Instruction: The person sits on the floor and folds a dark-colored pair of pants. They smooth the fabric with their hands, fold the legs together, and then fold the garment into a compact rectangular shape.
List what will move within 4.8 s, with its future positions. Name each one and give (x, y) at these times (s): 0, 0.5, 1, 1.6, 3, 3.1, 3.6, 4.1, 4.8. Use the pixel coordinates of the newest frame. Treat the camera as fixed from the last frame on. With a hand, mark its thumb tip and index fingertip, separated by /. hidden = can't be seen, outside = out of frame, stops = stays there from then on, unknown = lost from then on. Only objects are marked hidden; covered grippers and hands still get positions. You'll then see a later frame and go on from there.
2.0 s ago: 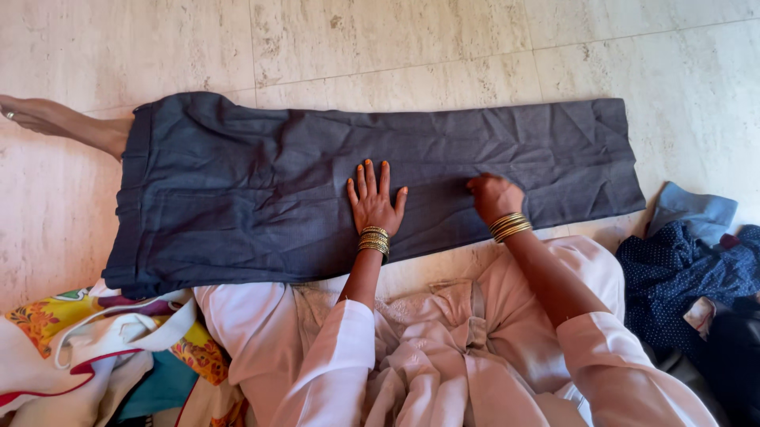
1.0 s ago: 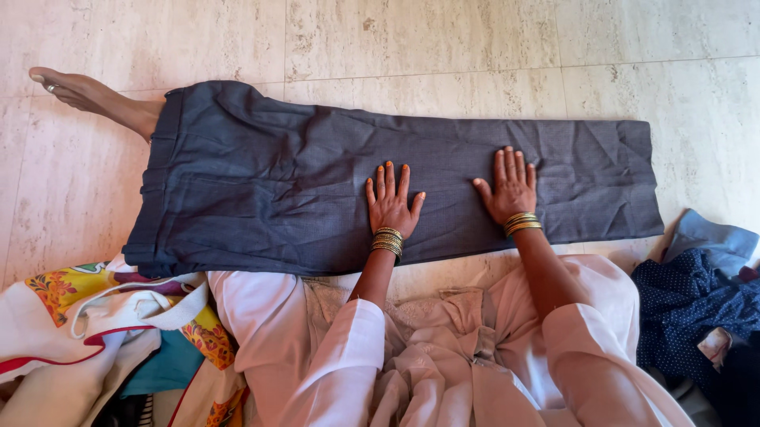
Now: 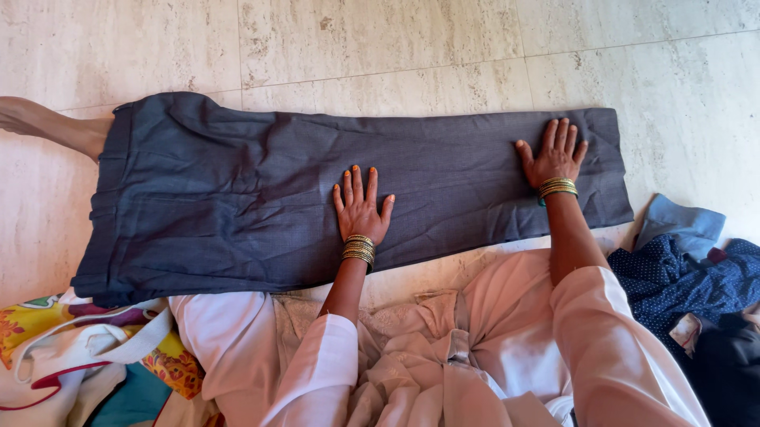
dark navy pants: (323, 195) (323, 195) (323, 195) (323, 195) (323, 195) (323, 195) (416, 177) (406, 183) (402, 171)
left hand: (392, 194)/(372, 165) (415, 170)/(393, 139) (389, 171)/(368, 145) (345, 202)/(310, 176) (336, 218)/(297, 194) (333, 221)/(295, 196) (250, 244)/(196, 254) (294, 242)/(286, 239) (253, 241)/(232, 240)
right hand: (515, 140)/(553, 118) (498, 136)/(527, 107) (414, 190)/(427, 148) (488, 155)/(523, 122) (424, 189)/(435, 151) (424, 187)/(438, 149) (432, 186)/(453, 149) (434, 183)/(456, 147) (413, 204)/(428, 164)

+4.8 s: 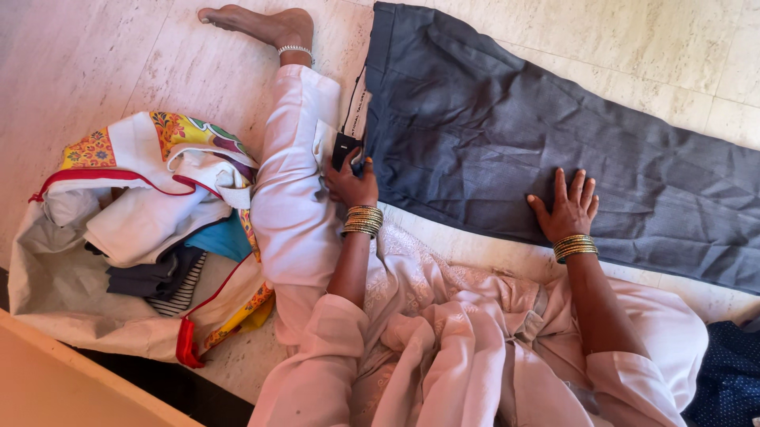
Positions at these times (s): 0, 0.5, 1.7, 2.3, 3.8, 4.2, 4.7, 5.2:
dark navy pants: (546, 158) (548, 160) (549, 161) (551, 163) (565, 166) stops
left hand: (370, 161)/(355, 152) (388, 167)/(371, 150) (369, 178)/(361, 168) (343, 158)/(337, 157) (433, 200)/(394, 151) (438, 189)/(416, 161) (430, 202)/(410, 170) (514, 188)/(508, 160)
right hand: (530, 196)/(564, 166) (532, 199)/(562, 171) (534, 202)/(565, 174) (535, 203)/(565, 175) (594, 214)/(634, 197) (569, 221)/(585, 202) (516, 249)/(515, 236) (541, 208)/(563, 186)

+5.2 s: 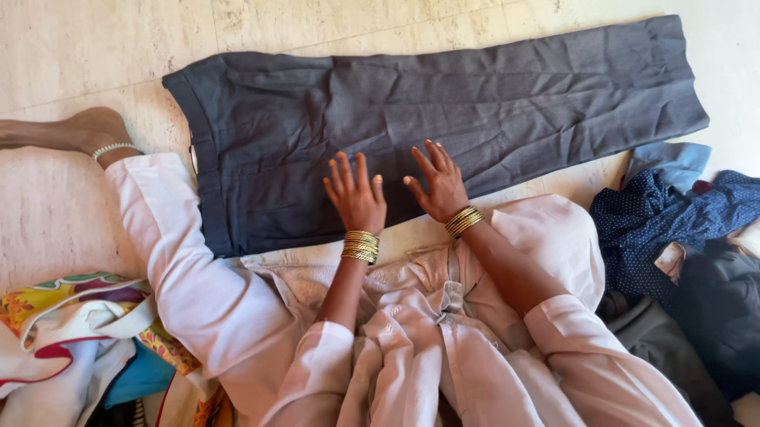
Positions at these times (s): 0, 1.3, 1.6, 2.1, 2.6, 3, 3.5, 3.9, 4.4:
dark navy pants: (401, 138) (401, 138) (401, 138) (401, 138) (401, 138) (401, 138) (400, 122) (341, 154) (335, 161)
left hand: (376, 176)/(356, 155) (400, 170)/(379, 143) (401, 170)/(379, 143) (404, 171)/(382, 145) (405, 170)/(382, 143) (285, 218)/(238, 247) (231, 186)/(236, 192) (157, 235)/(164, 232) (358, 177)/(328, 155)
right hand: (408, 181)/(415, 151) (454, 149)/(462, 109) (552, 103)/(585, 75) (398, 151)/(405, 113) (439, 123)/(463, 91) (439, 134)/(470, 98) (430, 142)/(458, 106) (409, 173)/(415, 137) (383, 200)/(378, 160)

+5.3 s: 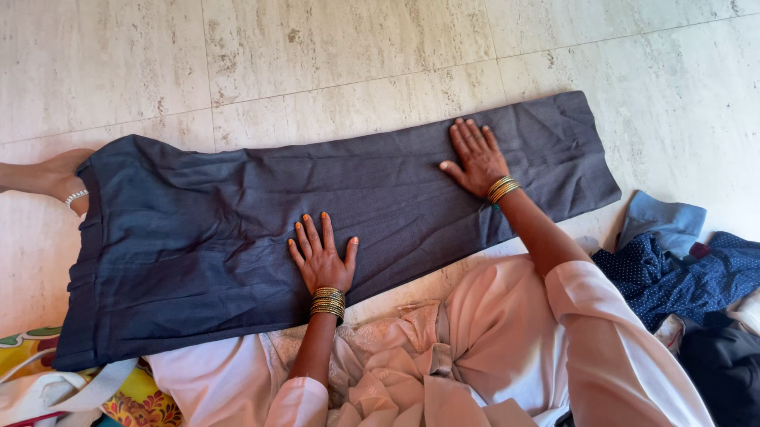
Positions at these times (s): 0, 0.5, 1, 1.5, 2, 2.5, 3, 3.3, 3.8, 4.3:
right hand: (445, 163)/(460, 123) (478, 191)/(492, 147) (550, 155)/(591, 132) (434, 250)/(431, 248) (427, 276)/(415, 269) (416, 290)/(402, 280) (414, 292)/(403, 283) (411, 298)/(398, 288) (415, 291)/(404, 283) (473, 249)/(462, 245)

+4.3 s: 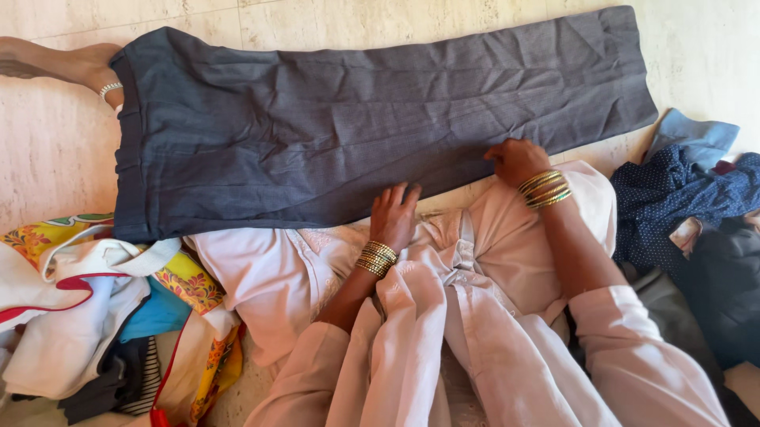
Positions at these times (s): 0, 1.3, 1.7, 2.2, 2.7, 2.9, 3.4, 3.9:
left hand: (412, 207)/(414, 193) (343, 122)/(312, 102) (445, 110)/(426, 77) (463, 94)/(442, 63) (425, 98)/(397, 67) (463, 128)/(441, 93) (418, 133)/(381, 101) (405, 139)/(390, 109)
right hand: (494, 166)/(484, 163) (554, 52)/(594, 25) (455, 105)/(460, 61) (521, 53)/(563, 10) (564, 66)/(603, 28) (517, 116)/(526, 71) (588, 75)/(630, 48) (413, 136)/(420, 96)

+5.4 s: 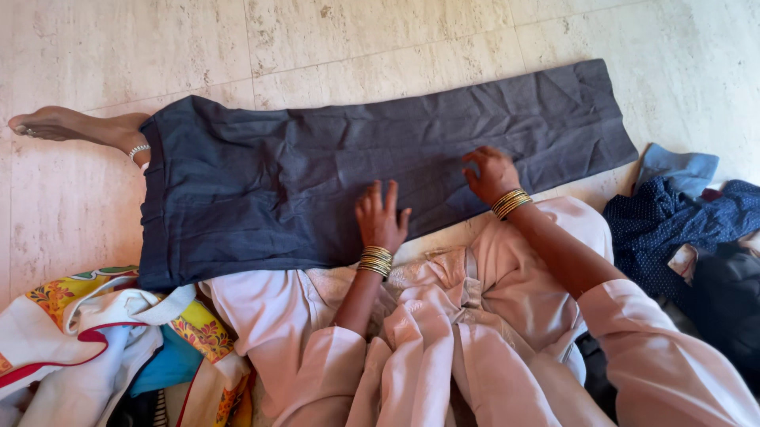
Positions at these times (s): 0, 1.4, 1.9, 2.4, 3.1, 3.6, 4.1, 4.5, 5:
left hand: (407, 209)/(392, 186) (421, 218)/(415, 209) (411, 199)/(390, 175) (356, 178)/(318, 163) (431, 185)/(409, 157) stops
right hand: (468, 175)/(471, 162) (463, 209)/(454, 207) (464, 185)/(467, 166) (433, 182)/(449, 142) (477, 156)/(486, 118) (506, 157)/(517, 116) (539, 107)/(570, 76) (508, 100)/(525, 70) (545, 91)/(543, 69)

